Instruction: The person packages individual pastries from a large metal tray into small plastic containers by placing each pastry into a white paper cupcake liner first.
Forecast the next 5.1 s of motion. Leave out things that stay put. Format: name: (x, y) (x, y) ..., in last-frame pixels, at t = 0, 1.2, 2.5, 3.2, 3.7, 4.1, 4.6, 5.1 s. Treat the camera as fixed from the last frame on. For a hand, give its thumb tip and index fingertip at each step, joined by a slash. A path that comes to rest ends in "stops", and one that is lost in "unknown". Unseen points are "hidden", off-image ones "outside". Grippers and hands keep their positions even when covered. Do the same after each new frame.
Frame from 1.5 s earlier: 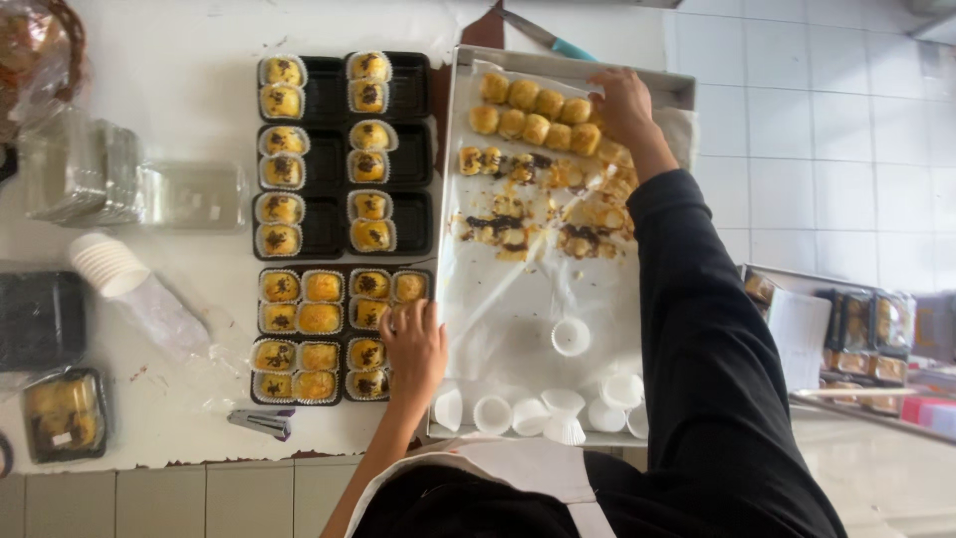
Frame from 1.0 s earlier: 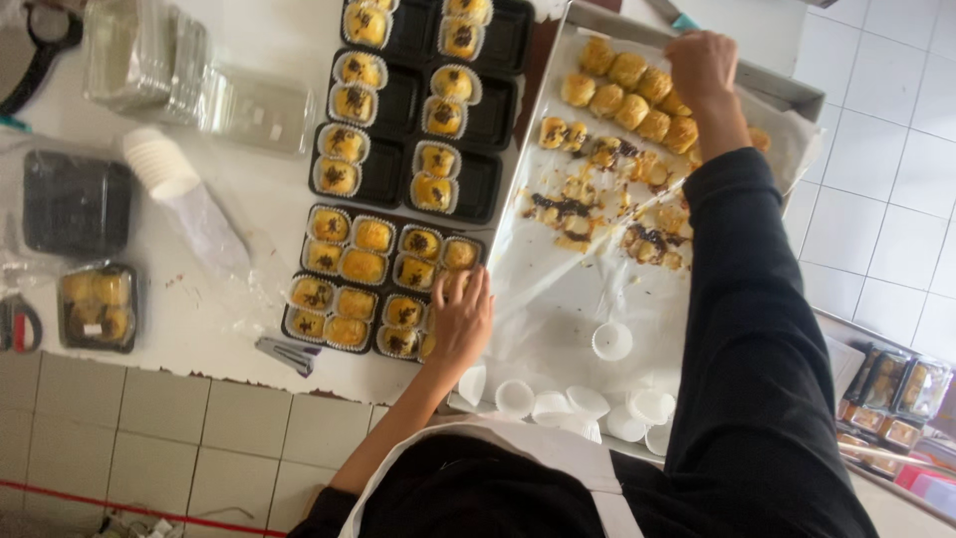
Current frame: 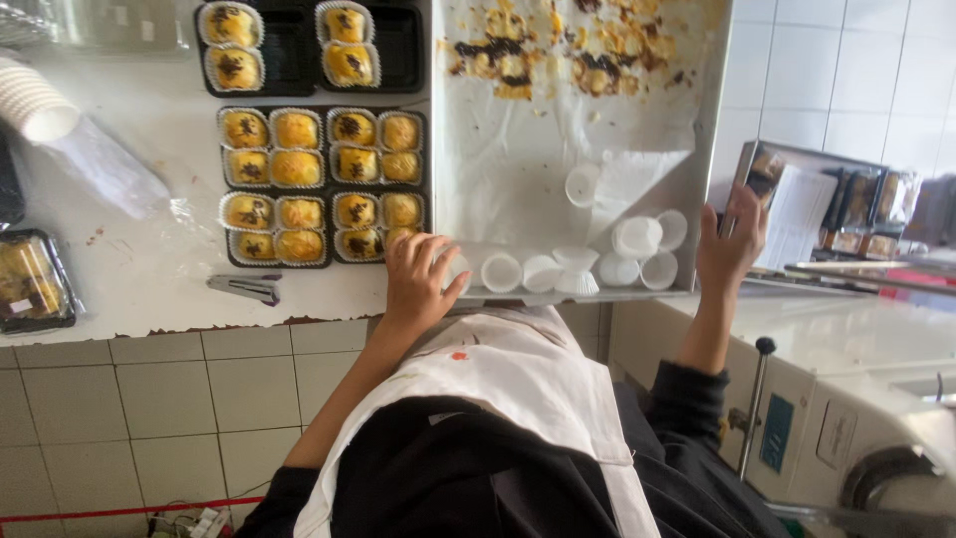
large metal baking tray: (575, 105) (580, 115) (559, 190) stops
white paper cupcake liner: (500, 272) (320, 266) (330, 238) stops
golden round pastry: outside outside outside (579, 47) stops
left hand: (464, 271)/(454, 248) (311, 250)/(306, 247) (330, 223)/(342, 218) stops
right hand: (705, 208)/(737, 183) (554, 311)/(539, 316) (576, 68)/(598, 14) (570, 68)/(589, 17) (569, 71)/(583, 21) (567, 70)/(580, 24) (569, 66)/(584, 30) (572, 62)/(578, 25)

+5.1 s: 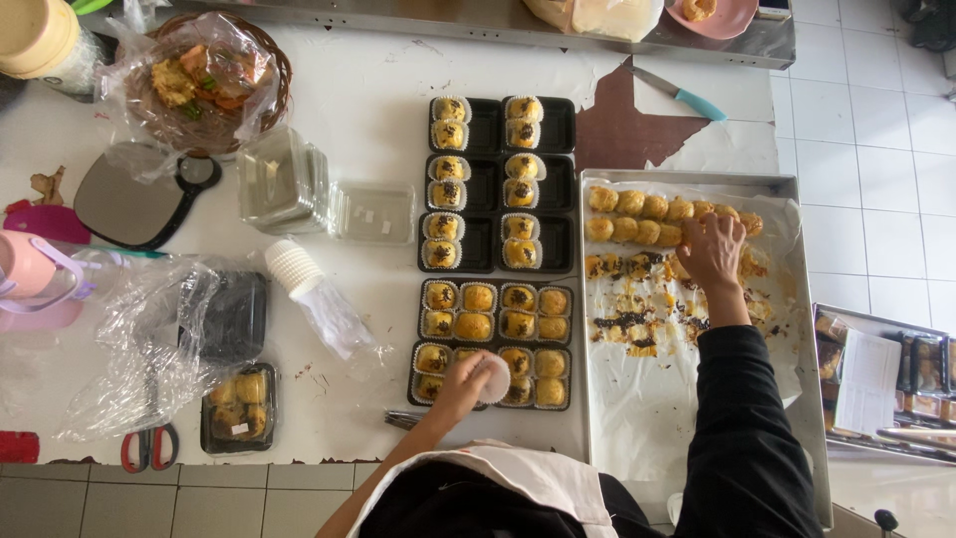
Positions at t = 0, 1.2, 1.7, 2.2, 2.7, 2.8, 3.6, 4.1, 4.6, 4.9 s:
white paper cupcake liner: (493, 377) (490, 379) (488, 380) (490, 379) (487, 379) (487, 379) (487, 375) (487, 377) (488, 368) (487, 325)
golden round pastry: (689, 236) hidden hidden (689, 240) (697, 237) (698, 237) (699, 237) (715, 236) (742, 235) (632, 274)
left hand: (490, 370)/(495, 362) (490, 368)/(493, 360) (489, 368)/(491, 362) (492, 367)/(495, 366) (487, 367)/(493, 366) (488, 367)/(493, 366) (485, 367)/(491, 363) (487, 367)/(492, 365) (487, 354)/(489, 348) (477, 313)/(487, 306)
right hand: (681, 244)/(686, 220) (679, 247)/(682, 223) (682, 246)/(681, 223) (678, 248)/(679, 223) (683, 242)/(688, 218) (684, 241)/(688, 217) (679, 242)/(694, 219) (693, 237)/(710, 218) (740, 220)/(766, 215) (617, 284)/(628, 259)

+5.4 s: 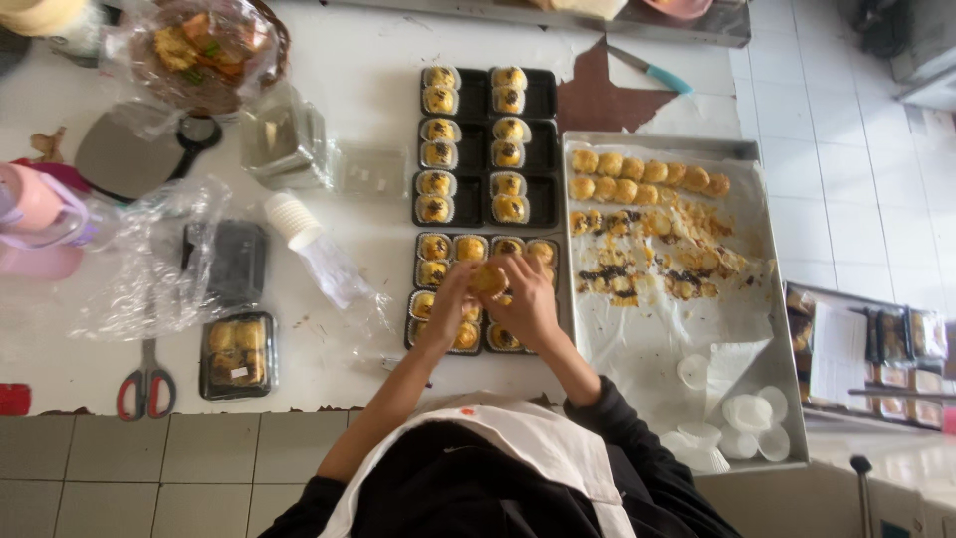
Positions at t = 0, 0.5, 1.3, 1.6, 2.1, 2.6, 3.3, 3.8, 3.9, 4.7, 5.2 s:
white paper cupcake liner: (487, 281) (472, 301) (475, 298) (555, 218) (544, 214) stops
white paper cupcake liner: (693, 371) (693, 371) (693, 371) (693, 371) (693, 371) (691, 306) (488, 308) (473, 297) (470, 295) (494, 301) (484, 298)
golden round pastry: (487, 279) (472, 300) (475, 296) (555, 218) (544, 214) stops
left hand: (465, 268)/(484, 265) (455, 282)/(476, 285) (440, 272)/(471, 272) (429, 276)/(446, 267) (439, 283)/(454, 275) (449, 286)/(463, 282) (479, 305)/(487, 295) (468, 304)/(455, 274) (464, 301)/(456, 286) (484, 299)/(482, 287) (473, 294)/(469, 281)
right hand: (481, 294)/(492, 265) (463, 311)/(471, 283) (471, 315)/(473, 282) (550, 230)/(553, 209) (532, 227)/(529, 204) (680, 324)/(695, 309) (480, 328)/(484, 286) (518, 286)/(527, 257) (529, 282)/(539, 254) (498, 309)/(499, 286) (499, 299)/(499, 282)

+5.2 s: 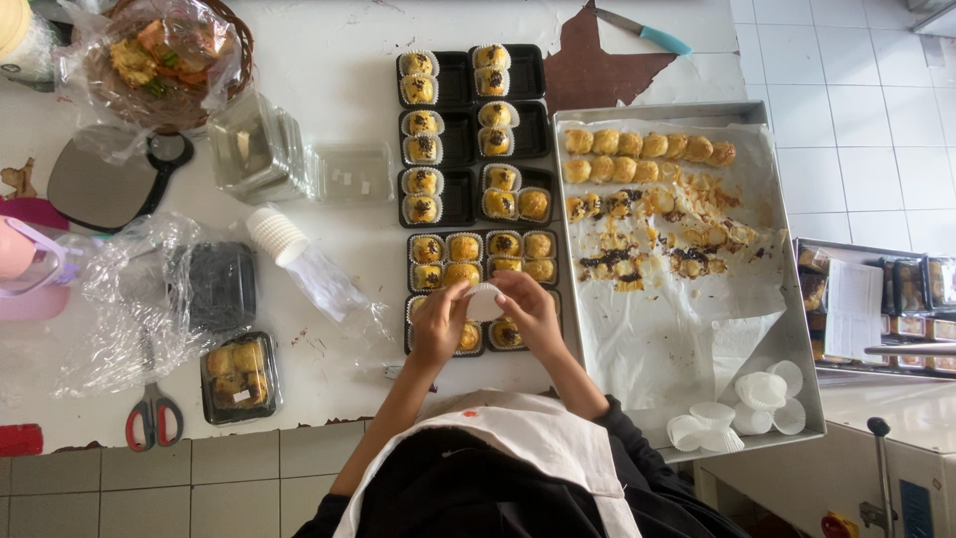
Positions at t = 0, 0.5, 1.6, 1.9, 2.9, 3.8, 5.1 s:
white paper cupcake liner: (482, 302) (482, 297) (453, 307) (460, 308) (459, 309) (473, 284) (543, 176)
golden round pastry: (647, 172) (647, 172) (647, 176) (647, 171) (668, 167) (473, 283) (544, 177)
left hand: (470, 293)/(464, 281) (467, 289)/(459, 283) (450, 301)/(447, 282) (457, 301)/(453, 282) (457, 298)/(454, 283) (445, 276)/(462, 261) (458, 284)/(465, 267)
right hand: (497, 296)/(494, 277) (506, 292)/(498, 277) (644, 187)/(641, 161) (641, 183)/(639, 157) (668, 165)/(674, 154) (471, 297)/(471, 265) (538, 183)/(539, 178)

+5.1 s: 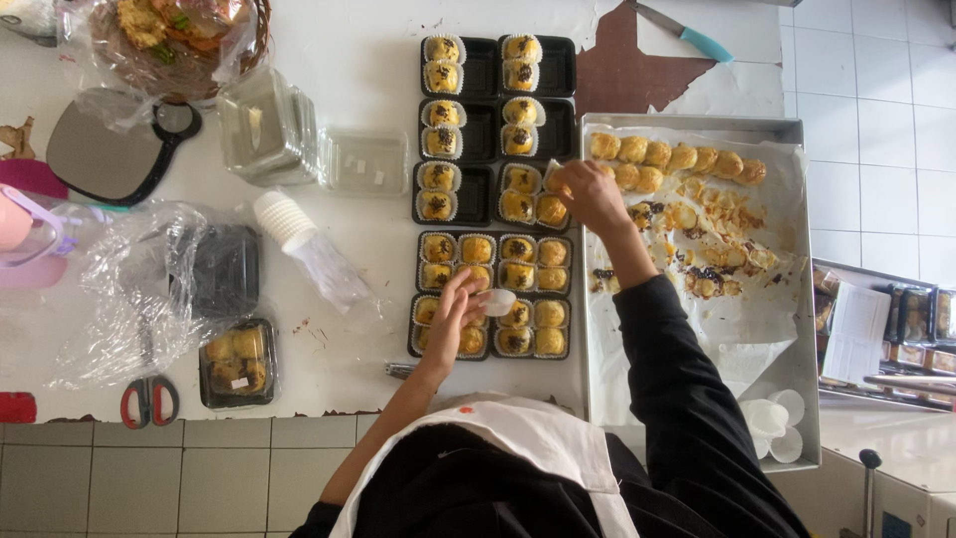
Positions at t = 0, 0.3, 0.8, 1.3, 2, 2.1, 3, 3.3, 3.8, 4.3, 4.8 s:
white paper cupcake liner: (497, 302) (493, 296) (491, 297) (489, 293) (476, 319) (475, 318) (475, 317) (473, 318) (463, 308) (473, 311) (474, 312)
golden round pastry: (648, 179) (648, 179) (648, 179) (644, 174) (642, 177) (641, 175) (644, 175) (651, 178) (667, 173) (670, 175) (655, 176)
left hand: (461, 289)/(469, 269) (463, 294)/(467, 275) (486, 313)/(475, 284) (478, 311)/(476, 304) (477, 313)/(461, 309) (476, 313)/(461, 305) (480, 319)/(468, 304) (477, 319)/(465, 303) (471, 313)/(457, 290) (467, 316)/(452, 278) (469, 313)/(455, 280)
right hand: (552, 187)/(553, 181) (549, 193)/(545, 175) (554, 182)/(545, 178) (638, 197)/(641, 162) (629, 187)/(644, 165) (628, 185)/(642, 162) (629, 179)/(646, 168) (641, 176)/(657, 169) (666, 165)/(677, 164) (675, 166)/(679, 168) (643, 179)/(660, 164)

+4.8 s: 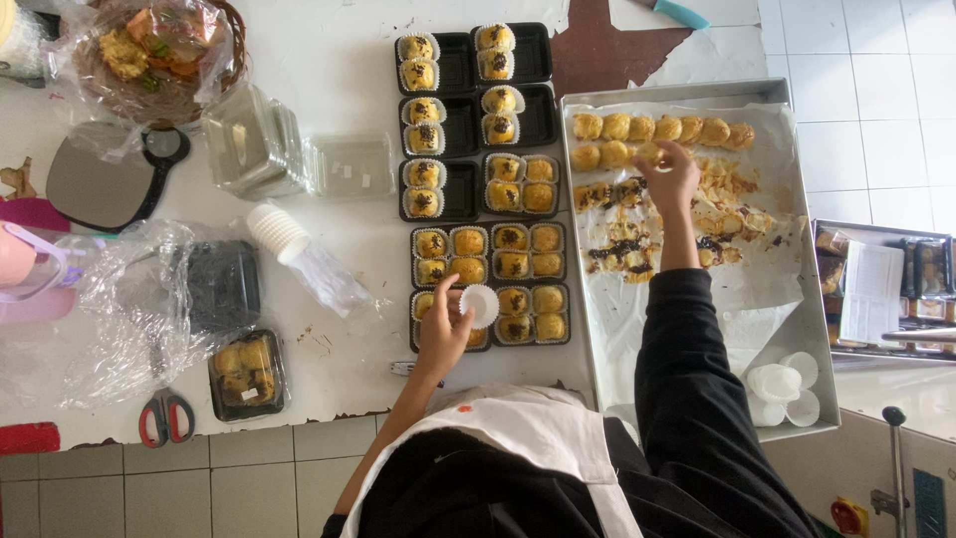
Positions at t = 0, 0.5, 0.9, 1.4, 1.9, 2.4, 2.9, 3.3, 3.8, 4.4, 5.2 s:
white paper cupcake liner: (478, 306) (478, 308) (480, 308) (482, 310) (482, 309) (480, 309) (478, 310) (477, 308) (484, 293) (481, 299) (448, 195)
golden round pastry: (650, 155) (634, 160) (632, 161) (633, 159) (637, 158) (646, 154) (642, 158) (681, 147) (501, 283) (479, 299) (445, 197)
left hand: (473, 308)/(457, 276) (471, 311)/(458, 277) (475, 310)/(460, 278) (475, 311)/(460, 280) (475, 311)/(460, 280) (473, 311)/(458, 280) (472, 312)/(458, 280) (473, 308)/(459, 282) (474, 289)/(479, 283) (464, 288)/(473, 278) (147, 499)/(98, 461)
right hand: (640, 160)/(656, 144) (622, 184)/(635, 149) (621, 179)/(636, 146) (627, 172)/(635, 138) (628, 170)/(639, 147) (636, 162)/(644, 140) (634, 166)/(643, 142) (675, 144)/(688, 129) (494, 297)/(497, 264) (476, 320)/(472, 287) (452, 206)/(452, 182)

